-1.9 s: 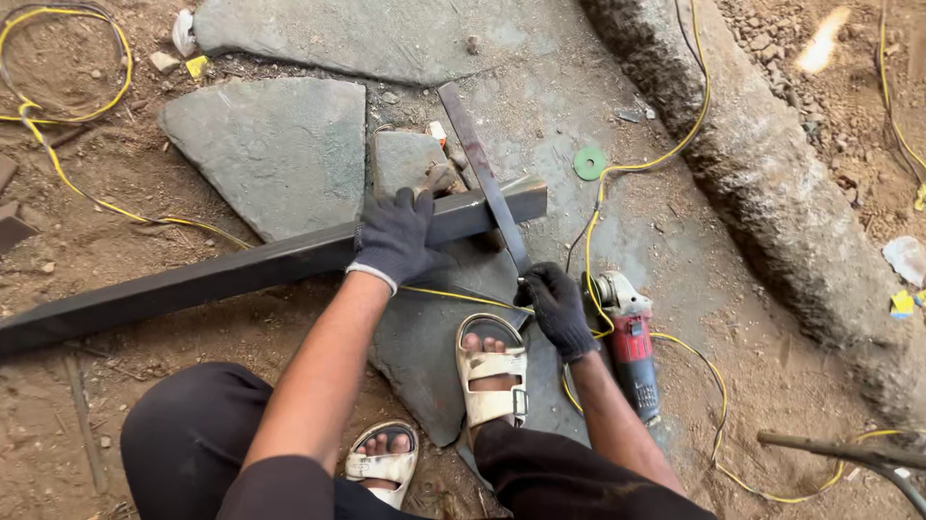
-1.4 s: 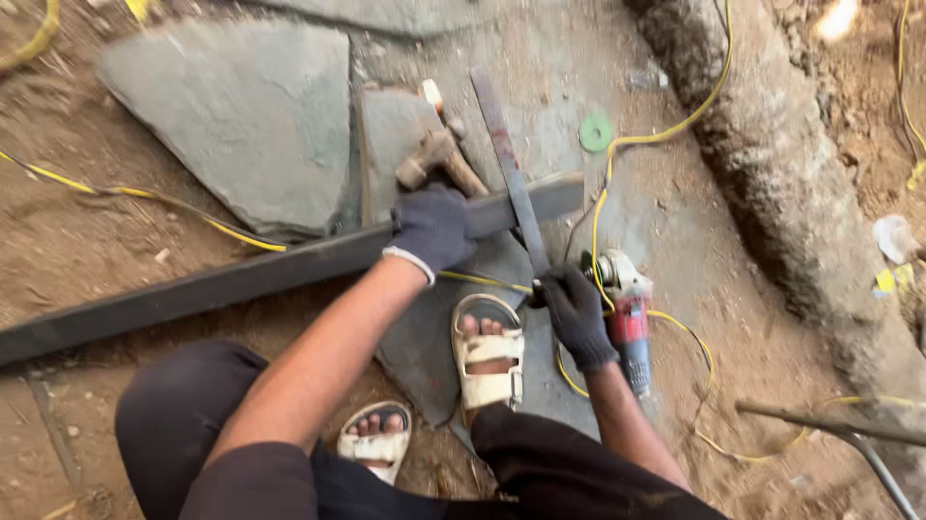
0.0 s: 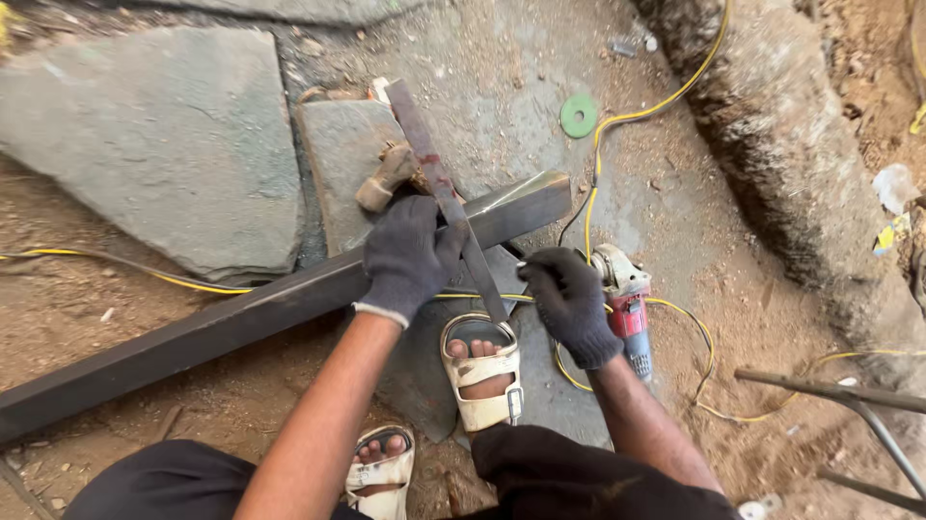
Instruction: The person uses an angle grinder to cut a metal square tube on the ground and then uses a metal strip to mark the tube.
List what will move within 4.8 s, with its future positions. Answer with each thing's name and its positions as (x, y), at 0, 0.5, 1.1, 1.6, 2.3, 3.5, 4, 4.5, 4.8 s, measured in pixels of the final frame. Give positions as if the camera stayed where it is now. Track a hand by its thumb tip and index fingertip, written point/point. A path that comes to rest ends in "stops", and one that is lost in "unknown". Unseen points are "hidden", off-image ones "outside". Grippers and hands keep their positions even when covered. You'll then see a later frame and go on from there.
dark square metal tube: (282, 305) (303, 269) (355, 271) (373, 277) (345, 272) hidden hidden hidden (331, 268)
flat metal strip with red stains: (447, 199) (445, 203) (444, 208) (441, 208) (436, 209) (471, 207) (462, 179) (470, 179) (476, 183)
small white chalk piece: (521, 264) (516, 278) (493, 302) (475, 321) (484, 315) hidden hidden hidden hidden
left hand: (465, 225)/(439, 218) (464, 227)/(438, 228) (476, 225)/(447, 219) (477, 235)/(448, 229) (466, 230)/(441, 234) (451, 199)/(444, 193) (467, 179)/(455, 171) (479, 229)/(465, 220) (496, 212)/(479, 199)
right hand: (536, 274)/(532, 265) (522, 287)/(519, 276) (505, 307)/(497, 296) (486, 322)/(481, 321) (497, 314)/(484, 309) (468, 236)/(461, 229) unknown

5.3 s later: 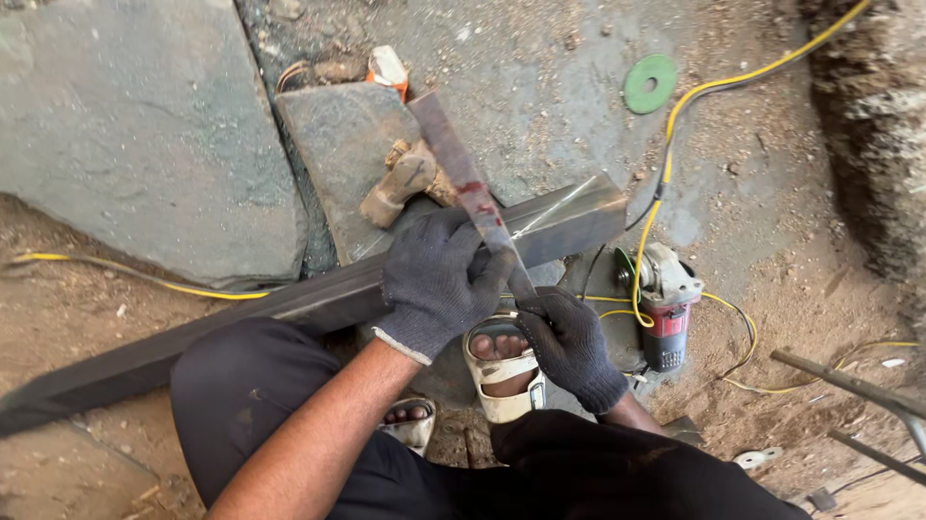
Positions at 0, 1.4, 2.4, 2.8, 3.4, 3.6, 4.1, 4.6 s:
flat metal strip with red stains: (488, 220) (498, 237) (500, 246) (501, 243) (499, 248) (499, 244) (498, 242) (499, 251)
left hand: (507, 260)/(489, 236) (515, 277)/(495, 246) (516, 276)/(490, 246) (518, 279)/(495, 246) (517, 281)/(494, 247) (517, 280)/(491, 248) (521, 280)/(496, 247) (520, 281)/(491, 256)
right hand: (524, 317)/(523, 306) (529, 338)/(529, 328) (530, 344)/(530, 332) (526, 348)/(528, 336) (526, 351)/(527, 337) (530, 342)/(534, 332) (520, 323)/(523, 315) (521, 326)/(525, 317)

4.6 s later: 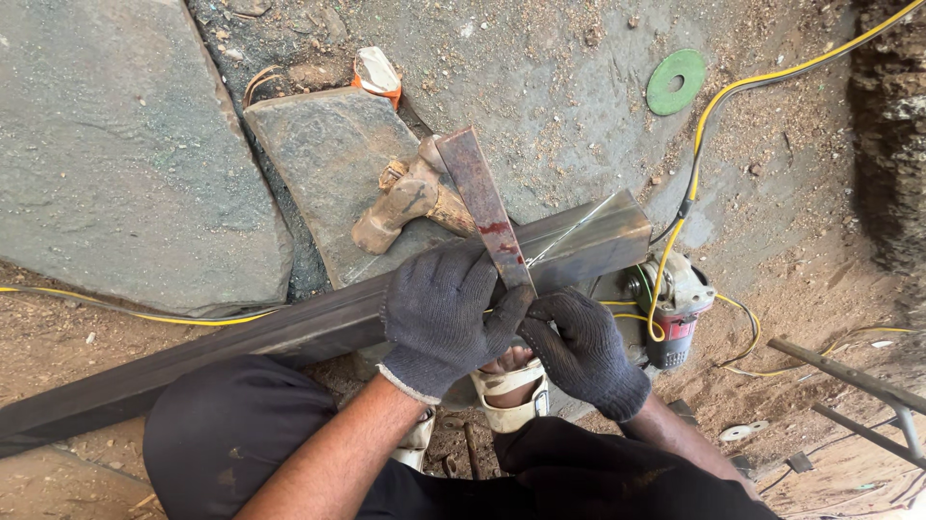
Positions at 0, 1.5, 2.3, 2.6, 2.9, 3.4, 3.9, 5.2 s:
dark square metal tube: (289, 332) (294, 333) (297, 355) (301, 348) (298, 339) (307, 304) stops
flat metal strip with red stains: (503, 248) (511, 245) (518, 244) (511, 231) (505, 220) (511, 221) (504, 227) (519, 236)
left hand: (529, 292)/(497, 262) (533, 295)/(500, 268) (535, 294)/(500, 255) (530, 294)/(497, 260) (527, 289)/(491, 252) (525, 277)/(495, 237) (524, 276)/(493, 235) (531, 274)/(506, 246)
right hand: (525, 329)/(529, 318) (527, 322)/(534, 315) (524, 360)/(532, 346) (524, 343)/(526, 332) (523, 338)/(527, 330) (526, 338)/(531, 332) stops

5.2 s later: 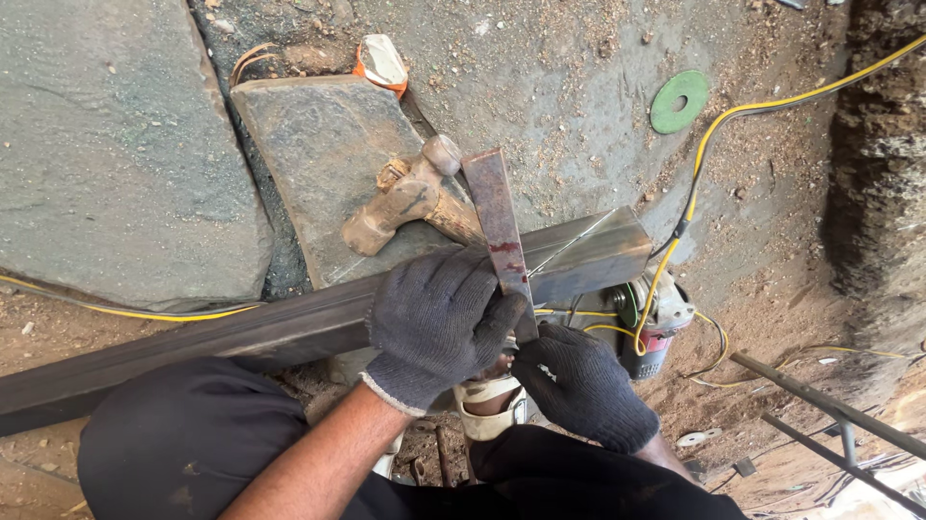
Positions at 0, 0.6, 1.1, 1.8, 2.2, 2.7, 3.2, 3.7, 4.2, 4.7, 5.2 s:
flat metal strip with red stains: (508, 263) (507, 232) (510, 212) (512, 216) (515, 214) (518, 211) (515, 244) (513, 238) stops
small white chalk piece: hidden hidden hidden hidden hidden hidden (576, 293) (551, 286) (524, 294) stops
left hand: (522, 304)/(497, 274) (519, 289)/(496, 256) (528, 270)/(494, 259) (524, 275)/(495, 261) (523, 279)/(494, 266) (525, 275)/(492, 268) (526, 281)/(491, 270) stops
right hand: (514, 369)/(517, 362) (517, 354)/(520, 347) (522, 339)/(526, 330) (523, 337)/(528, 328) (524, 334)/(528, 325) (522, 330)/(527, 318) (588, 299)/(588, 297) (565, 292)/(565, 283) (535, 299)/(539, 291) stops

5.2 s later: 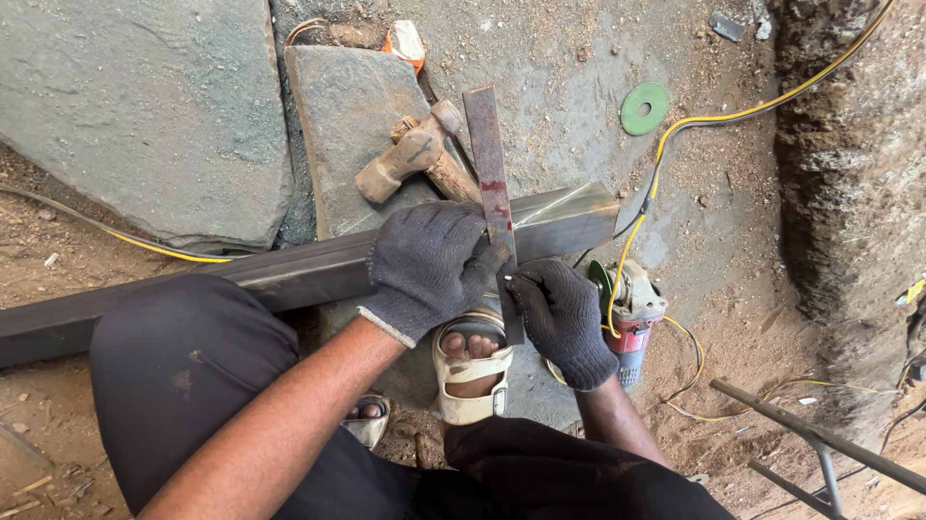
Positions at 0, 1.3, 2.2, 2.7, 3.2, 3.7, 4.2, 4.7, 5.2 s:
small white chalk piece: (508, 277) (519, 227) (516, 286) (504, 279) (504, 280) (554, 261) (518, 226) (547, 254) (521, 228)
right hand: (519, 282)/(518, 275) (529, 232)/(528, 231) (527, 283)/(528, 282) (515, 280)/(514, 275) (514, 281)/(514, 277) (564, 261)/(560, 261) (531, 230)/(531, 228) (553, 253)/(557, 256) (531, 230)/(531, 233)

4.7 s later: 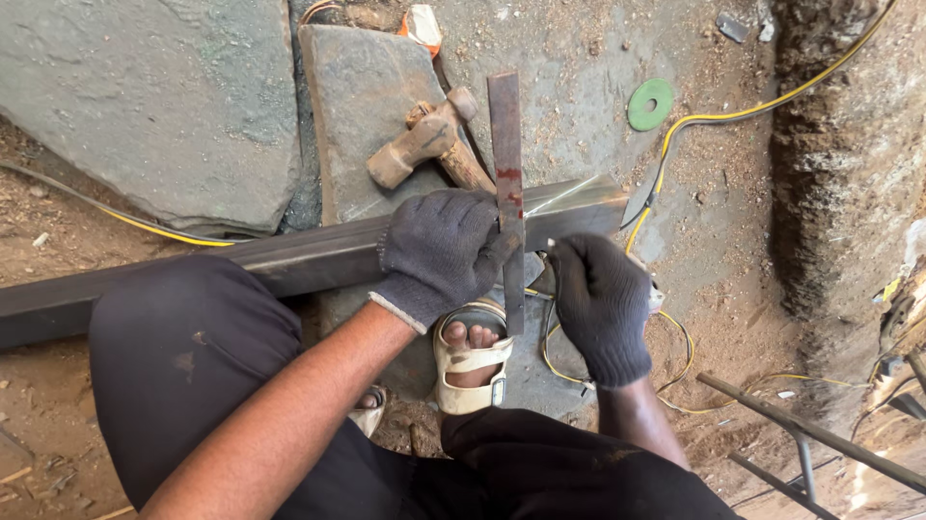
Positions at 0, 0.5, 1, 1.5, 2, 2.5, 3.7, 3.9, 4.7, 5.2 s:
dark square metal tube: (297, 264) (293, 264) (288, 266) (291, 265) (273, 283) (232, 415) (232, 415) (226, 423) (200, 343) (170, 380)
flat metal strip with red stains: (509, 199) (507, 200) (509, 201) (509, 195) (510, 190) (475, 225) (627, 335) (640, 333) (589, 298) (629, 325)
small white chalk piece: (550, 243) (524, 217) (525, 220) (526, 223) hidden hidden hidden hidden hidden hidden
left hand: (517, 240)/(487, 232) (515, 238)/(491, 222) (516, 237)/(491, 216) (514, 234)/(488, 218) (516, 225)/(485, 216) (438, 211)/(436, 187) (619, 399)/(598, 359) (429, 292)/(392, 242) (368, 242)/(370, 223) (389, 298)/(336, 227)
right hand: (556, 242)/(560, 245) (534, 219)/(534, 222) (534, 268)/(538, 269) (532, 236)/(539, 232) (609, 308)/(615, 305) (679, 342)/(673, 338) (566, 385)/(561, 378) (572, 375)/(570, 371) (551, 353)/(556, 351) (579, 380)/(577, 381)

